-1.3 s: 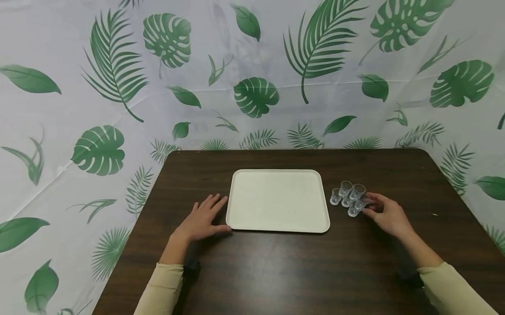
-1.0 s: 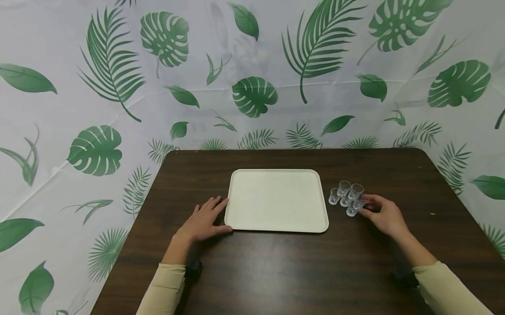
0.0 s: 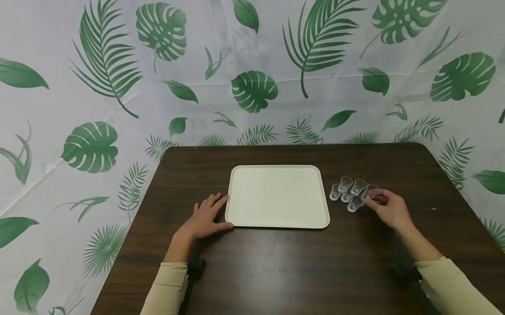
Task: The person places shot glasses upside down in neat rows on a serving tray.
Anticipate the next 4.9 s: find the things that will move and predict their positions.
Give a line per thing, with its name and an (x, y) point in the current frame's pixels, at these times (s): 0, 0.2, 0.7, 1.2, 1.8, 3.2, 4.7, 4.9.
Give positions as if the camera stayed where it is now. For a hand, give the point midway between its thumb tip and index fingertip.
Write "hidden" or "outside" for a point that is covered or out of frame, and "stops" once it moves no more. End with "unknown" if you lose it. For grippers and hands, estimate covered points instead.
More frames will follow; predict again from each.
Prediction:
clear shot glass: (368, 192) (378, 186) (334, 171) (271, 185) (240, 187) stops
right hand: (369, 196) (378, 188) (340, 172) (271, 178) (240, 183) (249, 185) (356, 204) (355, 204)

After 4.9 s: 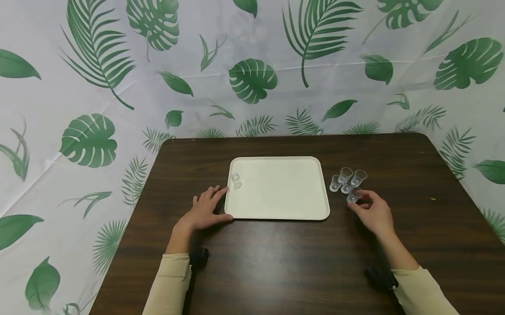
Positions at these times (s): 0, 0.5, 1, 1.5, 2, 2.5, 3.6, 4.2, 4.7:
clear shot glass: (354, 196) (354, 195) (357, 199) (355, 199) (322, 189) (279, 186) (247, 181) stops
right hand: (356, 197) (355, 197) (357, 202) (354, 203) (325, 190) (281, 182) (248, 178) (246, 178) (265, 179)

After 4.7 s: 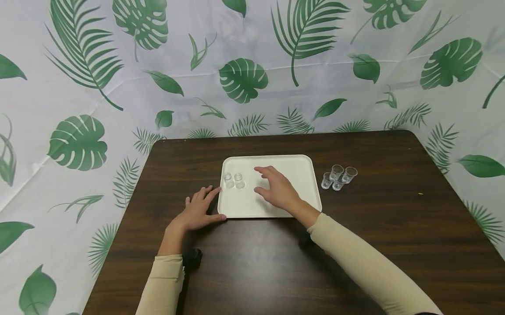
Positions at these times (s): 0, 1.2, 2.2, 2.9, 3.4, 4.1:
clear shot glass: (349, 175) (349, 175) (349, 175) (359, 175) (367, 159) (310, 177)
right hand: (257, 178) (362, 174) (350, 178) (356, 178) (367, 164) (314, 176)

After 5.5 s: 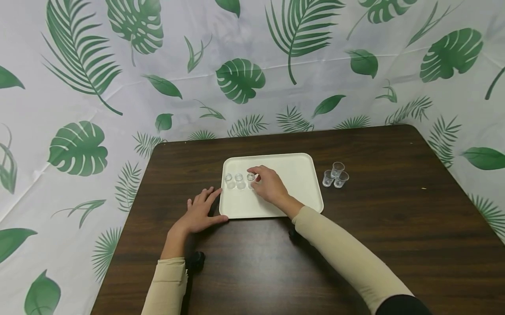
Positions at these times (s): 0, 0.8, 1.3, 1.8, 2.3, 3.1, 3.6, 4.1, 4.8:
clear shot glass: (341, 180) (341, 180) (341, 180) (341, 180) (341, 180) (340, 181) (341, 182) (348, 182) (351, 167)
right hand: (252, 177) (255, 177) (270, 179) (301, 178) (357, 177) (341, 182) (342, 185) (347, 185) (352, 170)

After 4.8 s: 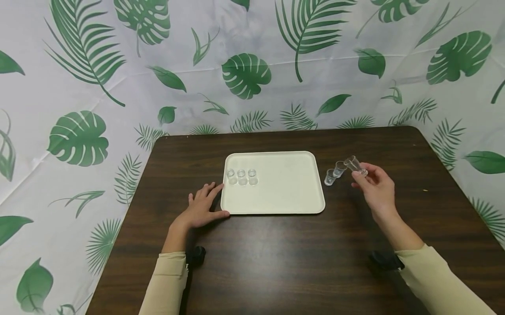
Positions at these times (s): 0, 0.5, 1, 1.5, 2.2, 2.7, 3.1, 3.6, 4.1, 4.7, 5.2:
clear shot glass: (356, 166) (326, 169) (298, 177) (277, 177) (265, 176) stops
right hand: (356, 169) (332, 167) (298, 175) (277, 175) (265, 174) (263, 174) (265, 172) (291, 161) (353, 153) (347, 171) (342, 171)

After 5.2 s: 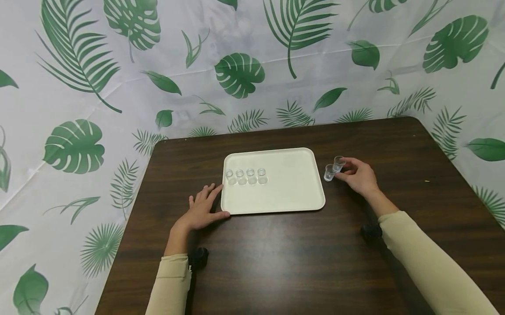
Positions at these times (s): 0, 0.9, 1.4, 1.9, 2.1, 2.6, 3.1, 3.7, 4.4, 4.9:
clear shot glass: (338, 164) (341, 163) (344, 151) (328, 152) (317, 158) (303, 170) (290, 175) (277, 175) (274, 176) (273, 175)
right hand: (340, 167) (343, 168) (347, 155) (332, 151) (320, 156) (302, 166) (289, 172) (276, 170) (272, 171) (272, 172)

